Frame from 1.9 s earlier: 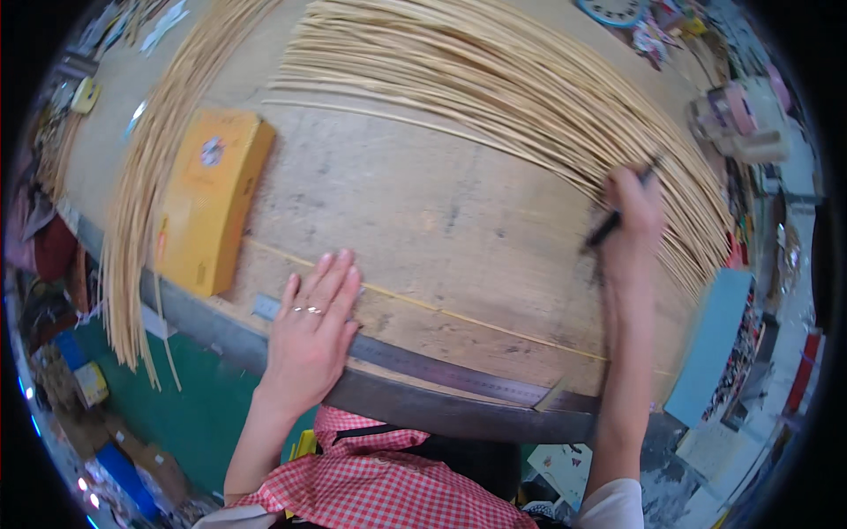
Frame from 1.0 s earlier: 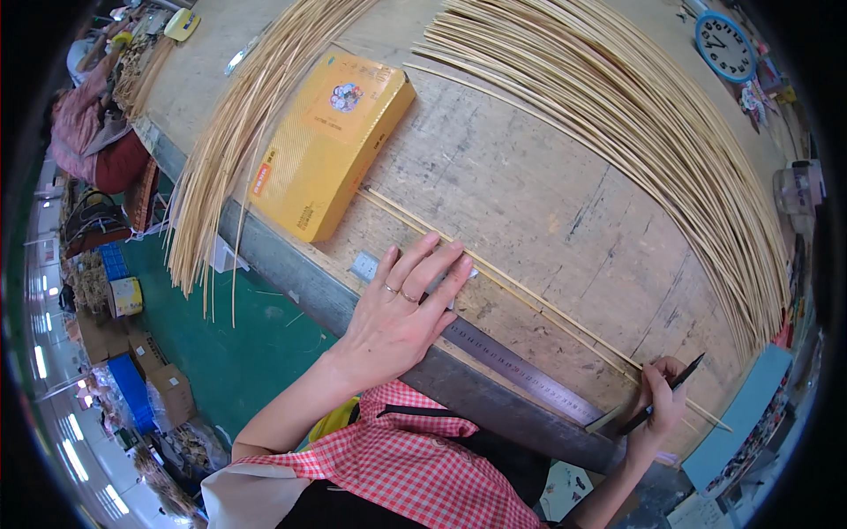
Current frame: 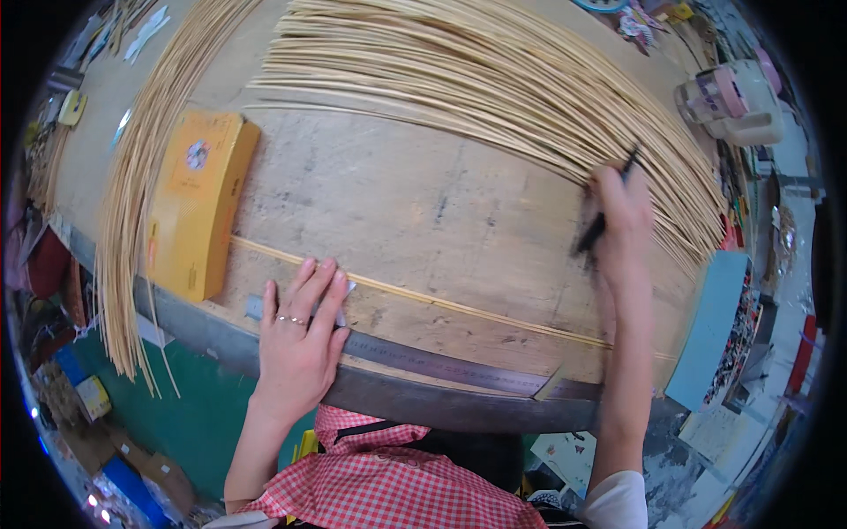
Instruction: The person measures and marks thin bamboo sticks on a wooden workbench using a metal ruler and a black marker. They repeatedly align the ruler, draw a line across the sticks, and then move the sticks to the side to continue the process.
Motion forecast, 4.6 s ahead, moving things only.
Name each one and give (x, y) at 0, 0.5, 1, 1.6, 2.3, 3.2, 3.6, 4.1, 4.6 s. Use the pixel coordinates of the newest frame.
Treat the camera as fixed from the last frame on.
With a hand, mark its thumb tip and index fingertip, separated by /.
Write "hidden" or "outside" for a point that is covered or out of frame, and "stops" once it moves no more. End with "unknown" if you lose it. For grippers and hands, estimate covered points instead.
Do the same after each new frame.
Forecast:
black marker: (609, 202) (604, 323) (592, 337) (593, 335) (610, 267) (610, 316) (594, 326) (607, 194) (635, 274)
thin bamboo stick: (490, 140) (447, 263) (450, 290) (436, 289) hidden hidden hidden hidden hidden
thin bamboo stick: hidden (469, 130) (469, 130) (469, 130) (469, 130) (461, 260) (456, 284) hidden hidden
thin bamboo stick: hidden hidden hidden hidden hidden hidden hidden (498, 131) (503, 165)
left hand: (333, 333)/(344, 276) (346, 334)/(353, 274) (341, 332)/(349, 273) (345, 332)/(352, 274) (327, 329)/(342, 277) (350, 327)/(365, 276) (345, 324)/(361, 273) stops
right hand: (603, 193)/(602, 179) (587, 313)/(586, 309) (570, 335)/(571, 322) (573, 333)/(573, 326) (582, 256)/(589, 241) (591, 305)/(589, 292) (571, 329)/(568, 313) (600, 200)/(600, 184) (624, 249)/(629, 240)

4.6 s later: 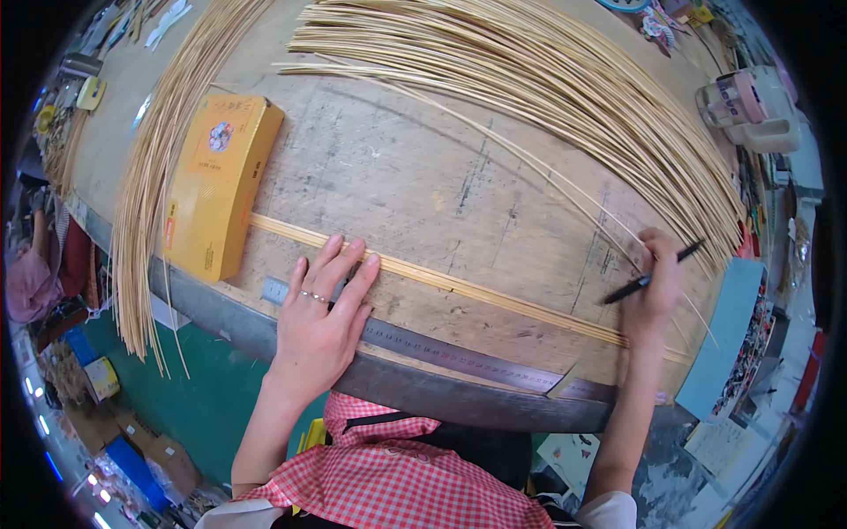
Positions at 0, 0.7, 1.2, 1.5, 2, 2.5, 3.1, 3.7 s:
black marker: (651, 274) (610, 326) (638, 272) (623, 305) (618, 316) (645, 242) (650, 262) (622, 312)
thin bamboo stick: (523, 159) (460, 272) hidden hidden hidden hidden hidden hidden
thin bamboo stick: (543, 163) (515, 153) (511, 164) (474, 253) (468, 268) hidden hidden hidden
thin bamboo stick: hidden hidden hidden hidden hidden hidden (510, 164) (479, 267)
right hand: (641, 248)/(646, 239) (596, 327)/(593, 308) (618, 266)/(620, 260) (602, 300)/(605, 298) (594, 310)/(600, 301) (627, 230)/(632, 213) (631, 256)/(631, 243) (610, 319)/(605, 305)

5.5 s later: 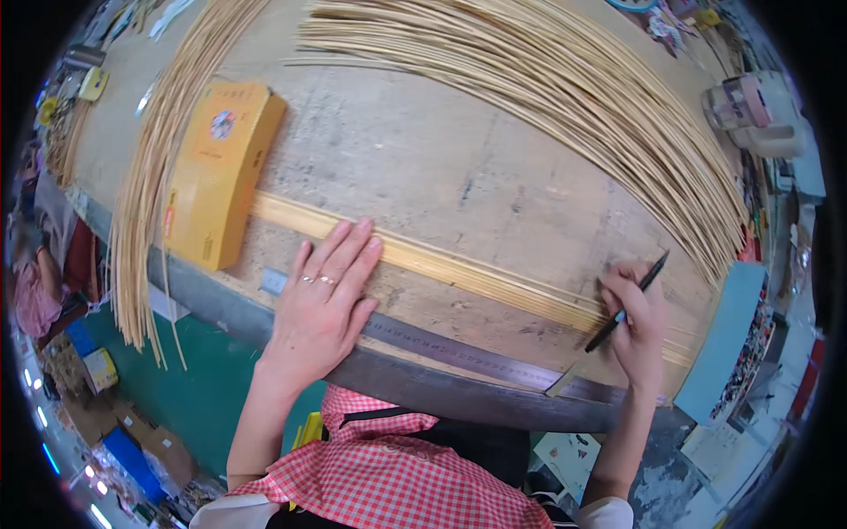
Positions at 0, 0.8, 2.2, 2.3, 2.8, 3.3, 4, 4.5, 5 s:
black marker: (627, 303) (492, 331) (627, 275) (624, 285) (612, 301) (630, 255) (614, 303) (633, 237) (631, 297)
thin bamboo stick: (490, 268) (517, 276) hidden hidden hidden hidden hidden hidden hidden
thin bamboo stick: hidden hidden (451, 205) (454, 215) (473, 246) hidden hidden hidden hidden
thin bamboo stick: hidden hidden (489, 168) (489, 168) (489, 168) (492, 149) (475, 250) hidden hidden
thin bamboo stick: hidden hidden (503, 156) (503, 156) (503, 156) (503, 156) (503, 156) (494, 147) (480, 243)
right hand: (621, 300)/(613, 281) (486, 338)/(462, 297) (613, 277)/(606, 250) (613, 288)/(603, 262) (601, 301)/(592, 280) (614, 247)/(616, 239) (603, 308)/(591, 282) (618, 228)/(621, 219) (617, 294)/(612, 277)

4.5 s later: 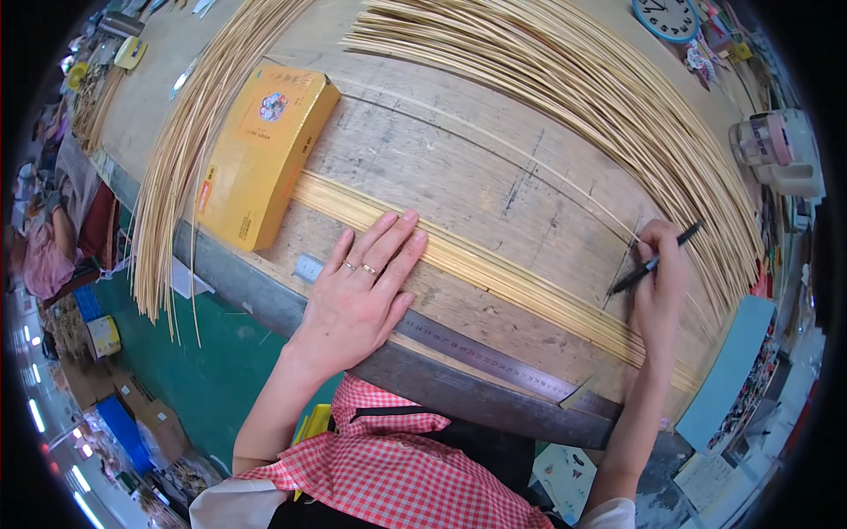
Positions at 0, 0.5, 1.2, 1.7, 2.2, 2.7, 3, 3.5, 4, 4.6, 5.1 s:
black marker: (654, 261) (647, 317) (638, 326) (579, 339) (553, 348) (548, 353) (545, 352) (538, 347) (642, 403) (601, 387) (554, 341)
small flat green strip: (576, 393) (576, 393) (576, 393) (576, 393) (576, 393) (576, 393) (576, 393) (576, 393) (576, 393) (545, 386) (481, 294)
thin bamboo stick: (536, 161) (514, 252) (495, 254) hidden hidden hidden hidden hidden hidden hidden hidden
left hand: (401, 300)/(424, 234) (401, 299)/(422, 233) (403, 304)/(419, 233) (401, 299)/(417, 229) (407, 303)/(425, 228) (423, 317)/(434, 232) (426, 318)/(446, 233) (431, 323)/(464, 254) (423, 307)/(449, 248) (429, 323)/(462, 253) (431, 329)/(468, 259)
right hand: (641, 250)/(645, 242) (634, 314)/(631, 297) (621, 323)/(620, 302) (565, 327)/(560, 304) (534, 347)/(532, 298) (529, 357)/(525, 305) (528, 357)/(524, 305) (521, 351)/(517, 300) (606, 377)/(634, 356) (547, 390)/(566, 368) (523, 334)/(523, 298)

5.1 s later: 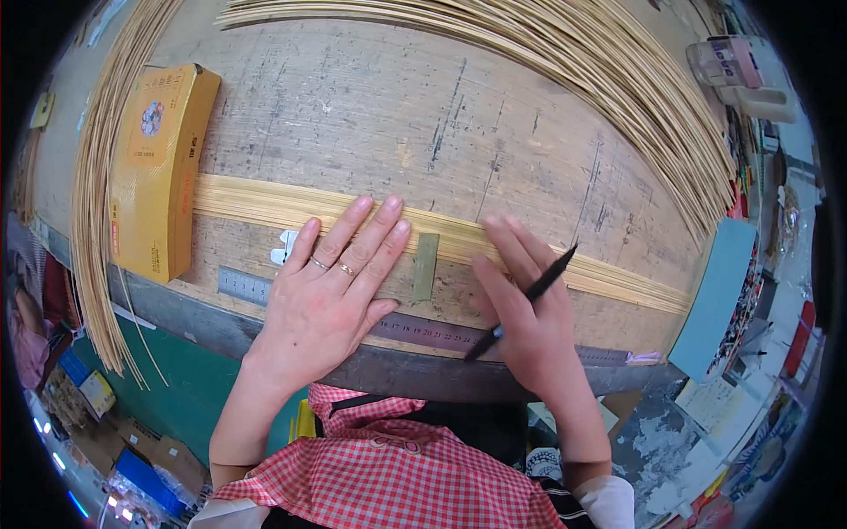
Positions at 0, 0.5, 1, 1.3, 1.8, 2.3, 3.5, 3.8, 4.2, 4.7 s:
black marker: (521, 303) (498, 315) (498, 315) (498, 315) (495, 314) (499, 315) (497, 299) (494, 296) (486, 324) (605, 317)
small flat green strip: (425, 267) (425, 267) (425, 265) (430, 269) (422, 233) stops
left hand: (381, 311)/(403, 226) (375, 305)/(394, 221) (392, 304)/(415, 230) (401, 311)/(428, 232) (378, 271)/(424, 209) (388, 276)/(420, 218) (391, 275)/(423, 222) (390, 275)/(421, 222) (390, 275)/(421, 222) (379, 271)/(411, 220)
right hand: (485, 299)/(476, 259) (476, 325)/(468, 266) (472, 324)/(474, 268) (478, 315)/(476, 271) (470, 327)/(468, 269) (478, 318)/(471, 275) (469, 275)/(467, 230) (455, 272)/(464, 230) (452, 303)/(453, 261) (577, 302)/(587, 270)

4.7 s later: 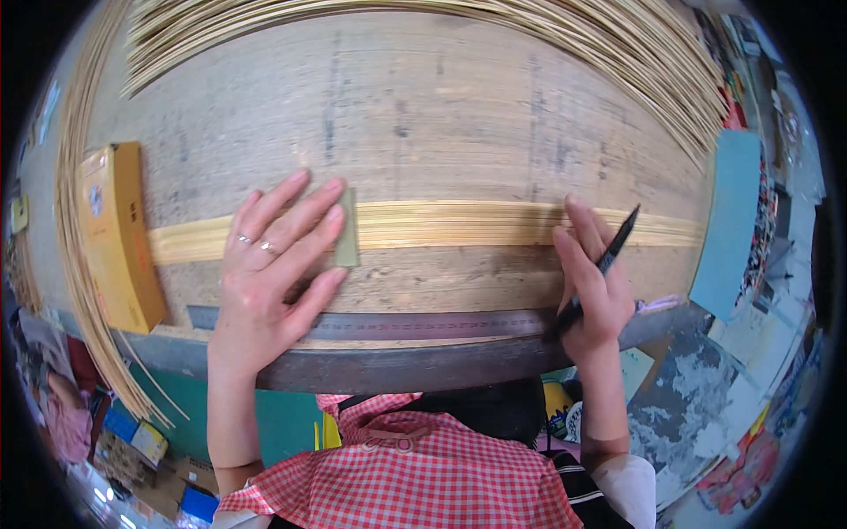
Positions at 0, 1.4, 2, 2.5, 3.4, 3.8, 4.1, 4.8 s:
black marker: (593, 274) (608, 267) (589, 282) (583, 279) (651, 264) (646, 264) stops
small flat green strip: (347, 227) (512, 226) hidden hidden (502, 226) (492, 223) (496, 225) (619, 230)
left hand: (328, 273)/(341, 215) (485, 266)/(520, 222) unknown
right hand: (559, 260)/(558, 222) (578, 265)/(587, 215) (547, 255)/(560, 221) (545, 249)/(553, 214) (647, 253)/(646, 224) (641, 258)/(645, 225) stops

